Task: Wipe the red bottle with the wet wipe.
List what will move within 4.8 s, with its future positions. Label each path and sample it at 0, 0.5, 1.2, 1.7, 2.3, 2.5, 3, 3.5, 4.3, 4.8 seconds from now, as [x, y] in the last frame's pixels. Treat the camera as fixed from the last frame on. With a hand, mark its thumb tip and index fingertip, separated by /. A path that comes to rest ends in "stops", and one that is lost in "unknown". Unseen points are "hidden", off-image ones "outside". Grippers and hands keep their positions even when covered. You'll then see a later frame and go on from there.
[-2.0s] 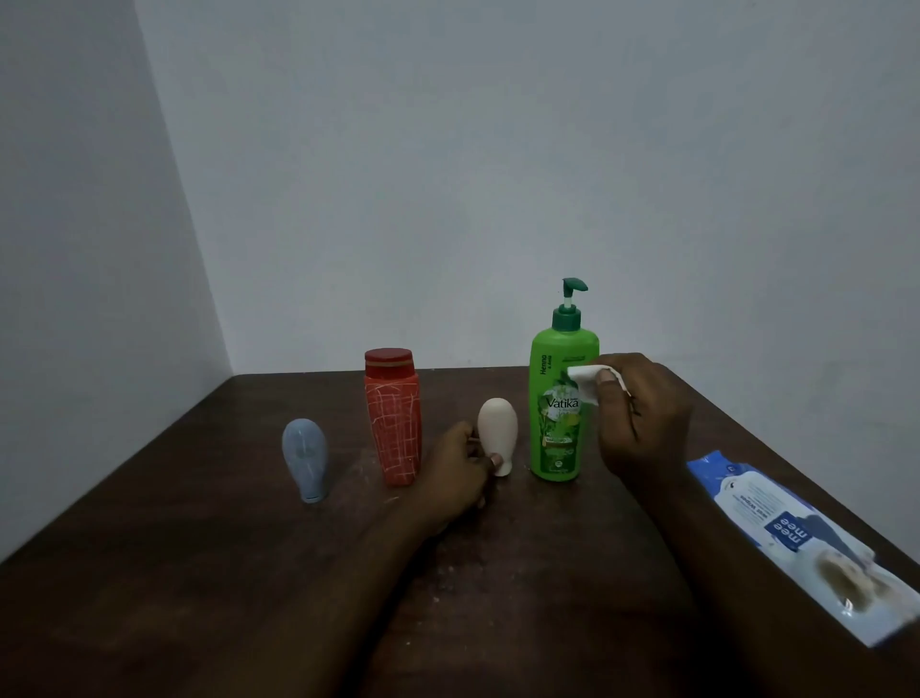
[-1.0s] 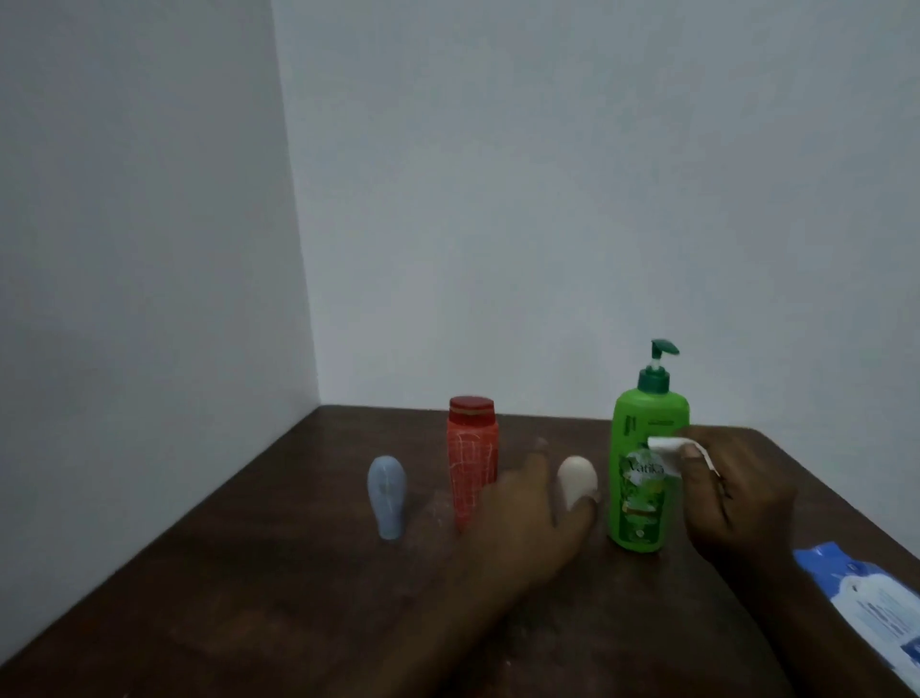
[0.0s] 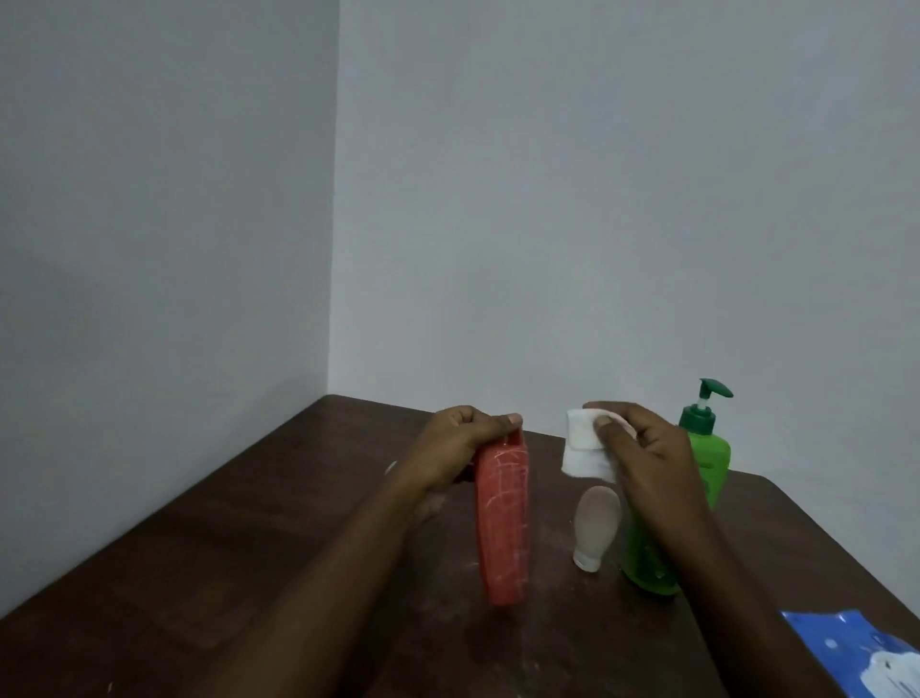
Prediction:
white wet wipe: [588, 443] [582, 459] [487, 514] [588, 468] [490, 493] [490, 495] [519, 462] [497, 449] [483, 530] [505, 495]
red bottle: [503, 515] [531, 533] [473, 479] [495, 507] [462, 463] [457, 457] [514, 514] [496, 511] [497, 538] [496, 554]
left hand: [524, 422]/[502, 439] [537, 422]/[549, 450] [458, 382]/[485, 410] [495, 399]/[519, 430] [435, 368]/[466, 391] [425, 366]/[454, 384] [497, 397]/[526, 429] [473, 385]/[524, 421] [505, 409]/[544, 452] [523, 421]/[558, 466]
right hand: [605, 419]/[585, 409] [596, 452]/[591, 428] [512, 545]/[479, 521] [614, 453]/[605, 428] [521, 534]/[494, 493] [522, 534]/[493, 495] [533, 498]/[517, 448] [523, 486]/[499, 438] [514, 592]/[482, 542] [531, 563]/[501, 510]

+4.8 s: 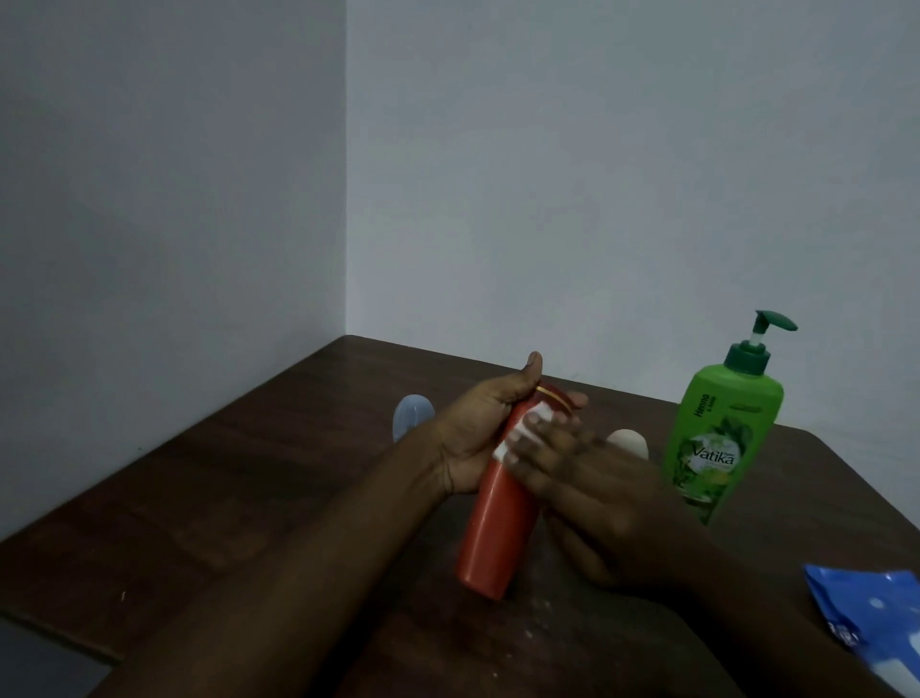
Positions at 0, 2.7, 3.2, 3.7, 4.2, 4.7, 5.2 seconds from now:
white wet wipe: [520, 433] hidden [526, 429] [609, 479] [604, 456] [593, 462] [600, 424]
red bottle: [509, 494] [491, 437] [504, 461] [514, 461] [524, 462] [538, 464] [537, 474]
left hand: [544, 355]/[581, 406] [487, 319]/[547, 352] [504, 331]/[561, 369] [512, 327]/[560, 360] [547, 359]/[565, 359] [550, 378]/[573, 361] [562, 378]/[569, 395]

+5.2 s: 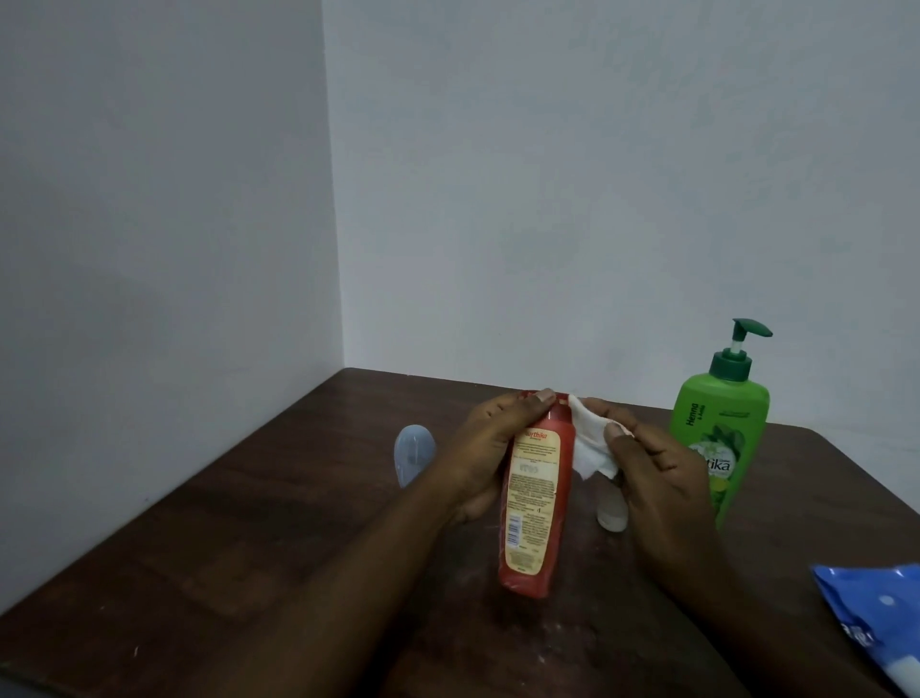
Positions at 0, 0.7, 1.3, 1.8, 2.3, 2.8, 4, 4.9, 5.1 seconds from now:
white wet wipe: [592, 442] [538, 473] [550, 441] [557, 419] [548, 424] [550, 418] [493, 512] [568, 545] [538, 520]
red bottle: [536, 495] [482, 416] [538, 464] [549, 505] [550, 515] [557, 514] [513, 452] stops
left hand: [552, 399]/[561, 415] [446, 337]/[472, 352] [512, 370]/[540, 384] [531, 389]/[579, 422] [543, 395]/[581, 420] [542, 394]/[584, 416] [493, 356]/[537, 377] [466, 361]/[512, 373] [478, 364]/[522, 377]
right hand: [611, 428]/[589, 406] [560, 500]/[530, 457] [561, 472]/[541, 423] [566, 456]/[552, 403] [561, 488]/[533, 437] [575, 467]/[554, 409] [534, 567]/[489, 529] [561, 563]/[525, 526] [536, 612]/[516, 542]

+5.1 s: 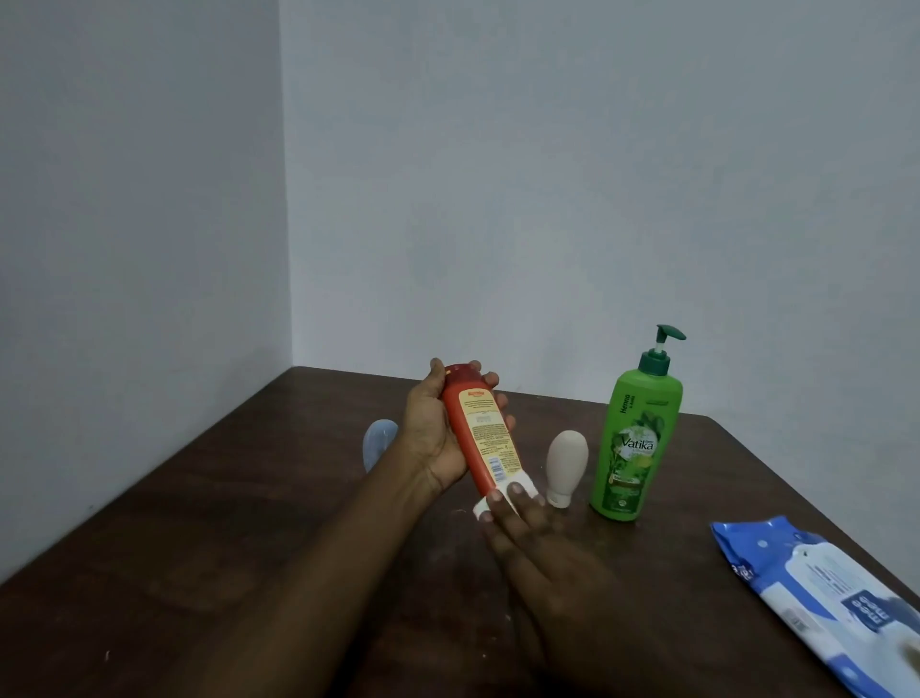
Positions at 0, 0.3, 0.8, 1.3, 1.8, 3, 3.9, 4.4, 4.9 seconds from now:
white wet wipe: [506, 496] [518, 475] [489, 432] [503, 401] [533, 520] [547, 507] [583, 442] [611, 458] [624, 382]
red bottle: [483, 439] [491, 446] [494, 446] [501, 463] [490, 444] [503, 455] [529, 508] [553, 485] [556, 440]
left hand: [446, 361]/[486, 372] [457, 360]/[497, 372] [470, 363]/[514, 376] [474, 370]/[516, 382] [453, 355]/[495, 358] [481, 353]/[536, 373] [557, 410]/[569, 412] [585, 428]/[552, 377] [570, 477]/[570, 390]
right hand: [507, 573]/[487, 517] [529, 561]/[499, 489] [491, 493]/[468, 438] [517, 435]/[498, 395] [544, 519]/[527, 513] [555, 499]/[535, 486] [564, 436]/[544, 431] [588, 424]/[590, 418] [608, 394]/[601, 369]

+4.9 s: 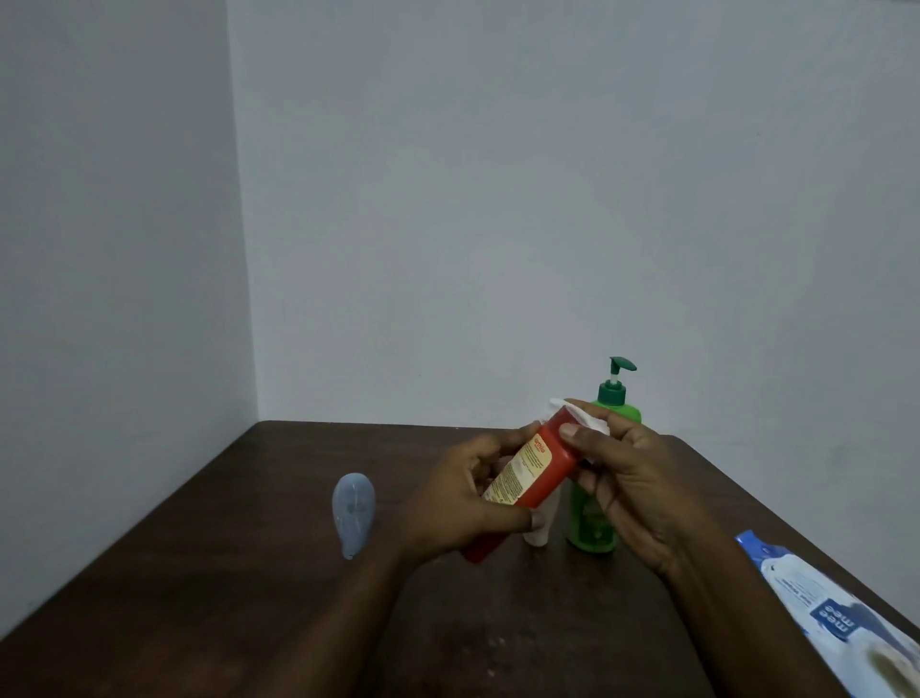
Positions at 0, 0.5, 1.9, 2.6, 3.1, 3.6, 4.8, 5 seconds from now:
white wet wipe: [582, 417] [593, 423] [457, 493] [482, 592] [602, 420] [636, 440] [631, 448] [629, 448]
red bottle: [523, 481] [512, 470] [487, 446] [458, 440] [481, 461] [497, 474] [487, 475] [483, 478]
left hand: [541, 517]/[534, 429] [513, 446]/[561, 452] [467, 419]/[523, 442] [441, 408]/[491, 419] [490, 465]/[444, 403] [491, 486]/[457, 408] [480, 485]/[442, 399] [495, 483]/[437, 394]
right hand: [567, 431]/[560, 406] [570, 403]/[566, 394] [493, 533]/[461, 500] [517, 588]/[475, 552] [639, 416]/[627, 394] [670, 437]/[660, 413] [662, 442]/[651, 420] [660, 443]/[649, 421]

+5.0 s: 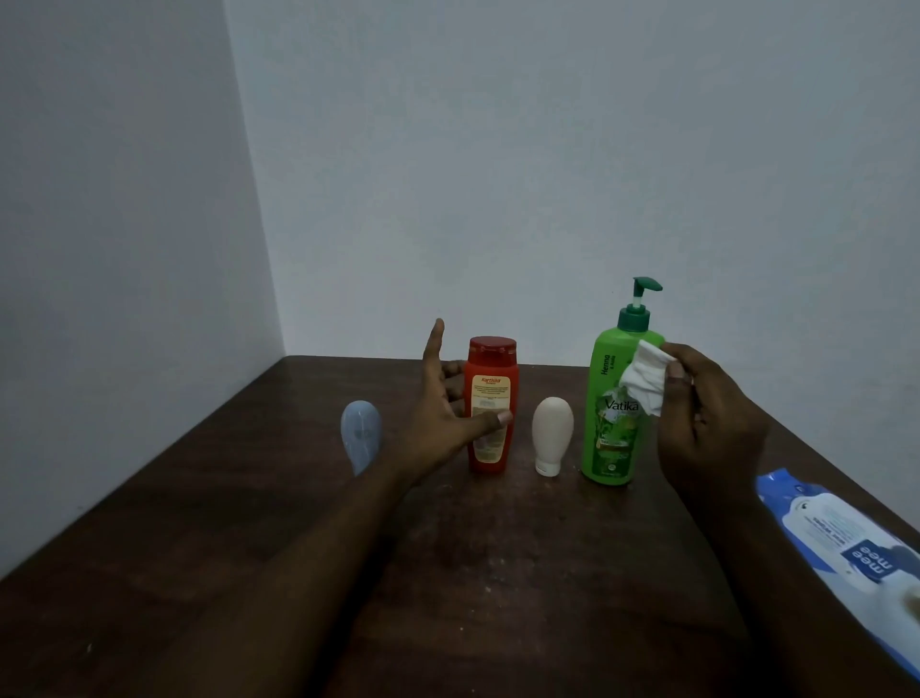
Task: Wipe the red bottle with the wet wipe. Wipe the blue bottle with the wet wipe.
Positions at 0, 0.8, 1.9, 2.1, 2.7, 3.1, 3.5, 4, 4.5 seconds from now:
white wet wipe: [645, 377] [623, 386] [546, 353] [510, 375] [471, 387] [462, 377] [474, 385] [474, 379] [490, 380]
small blue bottle: [361, 438] [361, 438] [489, 390] [497, 426] [454, 375] [470, 401] [462, 383] [468, 393] [497, 426]
left hand: [502, 414]/[442, 323] [389, 506]/[343, 388] [448, 355]/[463, 351] [468, 376]/[476, 383] [418, 338]/[442, 345] [445, 359]/[466, 363] [424, 345]/[446, 349] [428, 355]/[453, 349] [471, 384]/[481, 369]
right hand: [680, 371]/[672, 347] [653, 379]/[643, 356] [570, 332]/[563, 325] [526, 364]/[511, 344] [493, 414]/[473, 390] [486, 408]/[471, 362] [496, 404]/[483, 368] [502, 395]/[485, 364] [511, 384]/[495, 369]

